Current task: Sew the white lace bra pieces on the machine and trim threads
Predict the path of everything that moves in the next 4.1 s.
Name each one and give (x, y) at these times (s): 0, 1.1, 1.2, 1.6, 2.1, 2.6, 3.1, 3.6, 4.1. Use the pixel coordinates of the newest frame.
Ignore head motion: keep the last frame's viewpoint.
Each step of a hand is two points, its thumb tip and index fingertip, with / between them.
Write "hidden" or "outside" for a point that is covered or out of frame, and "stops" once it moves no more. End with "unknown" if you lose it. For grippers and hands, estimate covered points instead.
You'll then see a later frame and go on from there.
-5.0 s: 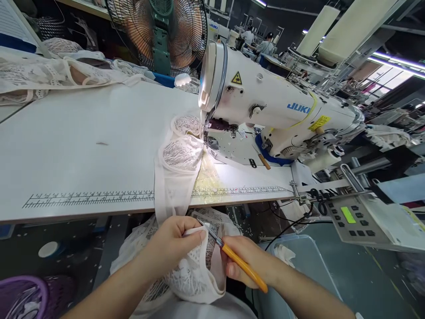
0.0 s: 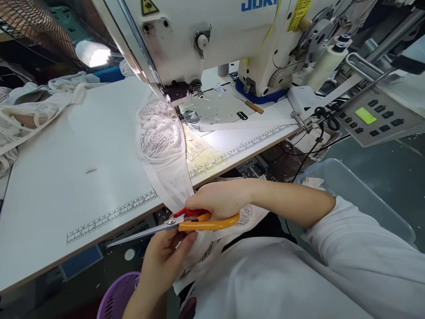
orange and red handled scissors: (183, 222) (177, 218) (177, 218) (180, 213) (226, 236) (218, 239) (227, 212) (249, 193) (232, 213)
white lace bra: (198, 251) (201, 245) (201, 244) (202, 240) (194, 248) (197, 247) (204, 242) (207, 235) (211, 237)
left hand: (193, 232)/(197, 227) (193, 223)/(191, 215) (192, 224)/(192, 216) (197, 223)/(195, 231) (182, 226)/(181, 240) (189, 229)/(188, 244) (199, 231)/(200, 226) (195, 233)/(199, 231) (207, 229)/(209, 237)
right hand: (204, 223)/(205, 217) (199, 223)/(202, 210) (199, 223)/(203, 211) (200, 222)/(202, 208) (227, 260)/(235, 249) (213, 262)/(223, 251) (215, 235)/(224, 214) (241, 204)/(241, 196) (229, 224)/(228, 214)

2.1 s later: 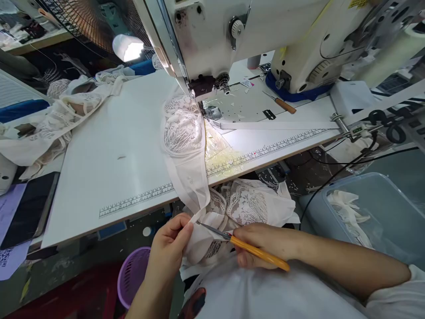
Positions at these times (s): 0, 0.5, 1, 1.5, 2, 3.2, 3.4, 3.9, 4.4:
orange and red handled scissors: (236, 241) (227, 242) (240, 218) (268, 203) (246, 220) (271, 239) (280, 225) (258, 195) (261, 211)
white lace bra: (203, 246) (205, 247) (213, 244) (217, 237) (221, 241) (224, 245) (235, 246) (245, 254) (235, 253)
left hand: (194, 223)/(192, 236) (200, 227)/(197, 242) (210, 232)/(211, 227) (205, 231)/(209, 230) (218, 231)/(218, 238) (202, 221)/(203, 215) (216, 221)/(214, 206) (235, 224)/(243, 207) (232, 218)/(235, 225)
right hand: (235, 267)/(244, 256) (220, 265)/(231, 254) (226, 240)/(238, 220) (257, 212)/(259, 205) (241, 231)/(241, 221) (260, 245)/(270, 244) (264, 235)/(273, 231) (239, 234)/(246, 210) (236, 214)/(245, 214)

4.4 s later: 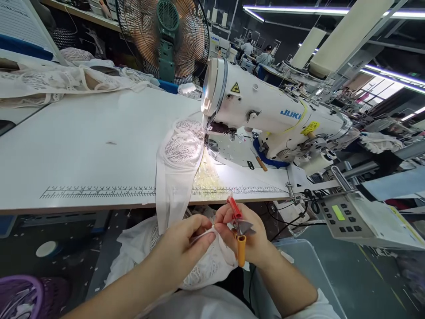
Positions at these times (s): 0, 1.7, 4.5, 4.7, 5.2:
orange and red handled scissors: (239, 229) (232, 253) (237, 192) (247, 186) (252, 163)
white lace bra: (209, 263) (157, 252) (178, 170) stops
left hand: (214, 231)/(212, 239) (117, 223)/(113, 220) (119, 188)/(120, 187) (119, 190)/(121, 191) unknown
right hand: (219, 228)/(227, 228) (226, 261)/(237, 258) (241, 188)/(241, 192) (246, 186)/(247, 189) (253, 167)/(256, 166)

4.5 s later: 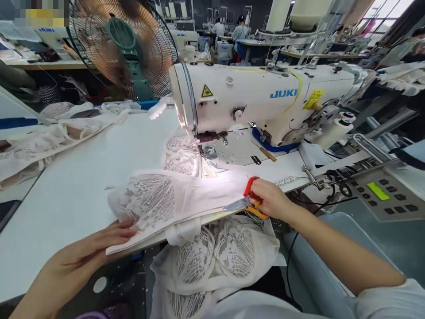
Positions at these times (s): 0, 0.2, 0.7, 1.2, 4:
orange and red handled scissors: (249, 201) (259, 190) (258, 159) (240, 222) (280, 234)
white lace bra: (178, 202) (176, 203) (177, 205) (177, 207) (213, 279)
right hand: (252, 195)/(253, 201) (258, 191)/(260, 193) (260, 165)/(262, 161) (245, 212)/(246, 221) (273, 242)/(273, 236)

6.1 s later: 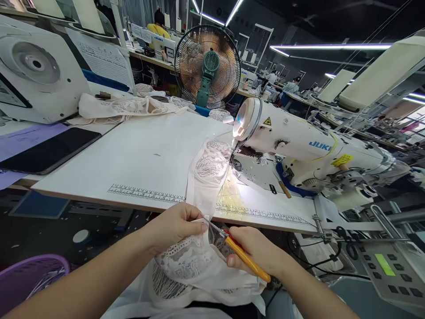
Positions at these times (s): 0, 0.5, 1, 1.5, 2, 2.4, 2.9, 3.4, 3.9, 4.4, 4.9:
orange and red handled scissors: (231, 242) (230, 242) (224, 247) (226, 253) (220, 258) (218, 255) (235, 262) (250, 262) (264, 267) (249, 265) (255, 263)
white lace bra: (196, 257) (195, 256) (193, 253) (201, 252) (196, 258) (204, 268) (199, 259) (192, 263) (194, 271) (190, 265) (190, 266)
left hand: (211, 229)/(199, 235) (212, 229)/(198, 236) (200, 227)/(197, 235) (192, 232)/(193, 233) (181, 251)/(192, 242) (213, 251)/(213, 256) unknown
right hand: (221, 264)/(239, 250) (218, 255)/(234, 254) (207, 257)/(219, 248) (214, 261)/(222, 252) (210, 269)/(216, 262) (216, 267)/(222, 259) (239, 261)/(244, 264) (242, 264)/(250, 266) (249, 271)/(252, 274) (237, 268)/(244, 268) (241, 265)/(245, 268)

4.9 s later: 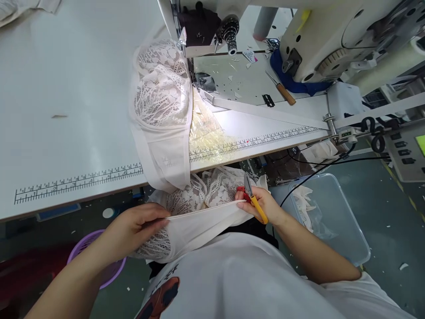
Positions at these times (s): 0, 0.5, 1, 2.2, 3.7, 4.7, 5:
orange and red handled scissors: (252, 198) (249, 200) (256, 199) (245, 206) (242, 196) (243, 205) (242, 206)
white lace bra: (179, 232) (200, 221) (194, 215) (173, 213) (179, 219) (173, 217) (174, 215)
left hand: (170, 221)/(175, 222) (193, 214)/(195, 209) (239, 208)/(235, 218) (220, 196)/(222, 204) (226, 203)/(227, 211) (218, 197)/(222, 204) (218, 196)/(222, 200)
right hand: (237, 206)/(242, 205) (237, 210)/(243, 207) (245, 211)/(250, 208) (236, 229)/(249, 208) (229, 205)/(241, 202) (235, 227)/(248, 207) (235, 228)/(247, 208)

